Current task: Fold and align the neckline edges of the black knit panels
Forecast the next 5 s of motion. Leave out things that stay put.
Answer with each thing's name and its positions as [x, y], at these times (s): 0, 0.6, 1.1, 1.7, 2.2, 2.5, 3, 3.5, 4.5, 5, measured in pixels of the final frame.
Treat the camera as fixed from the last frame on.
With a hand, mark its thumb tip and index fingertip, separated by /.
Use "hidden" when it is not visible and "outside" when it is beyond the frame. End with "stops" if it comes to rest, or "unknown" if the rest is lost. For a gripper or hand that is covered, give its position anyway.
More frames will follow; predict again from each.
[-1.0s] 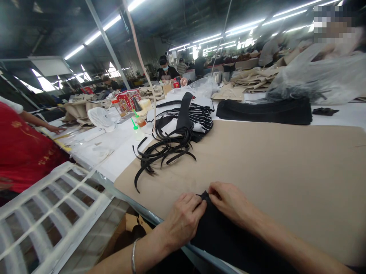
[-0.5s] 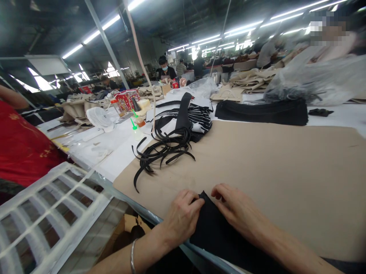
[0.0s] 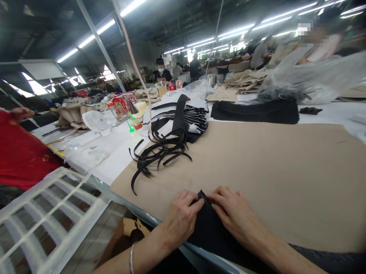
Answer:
right hand: [215, 203]/[205, 200] [210, 195]/[210, 202] [206, 194]/[208, 199] [204, 192]/[206, 200] [223, 205]/[202, 196] [222, 205]/[204, 196] [217, 208]/[204, 200] [222, 209]/[203, 199] stops

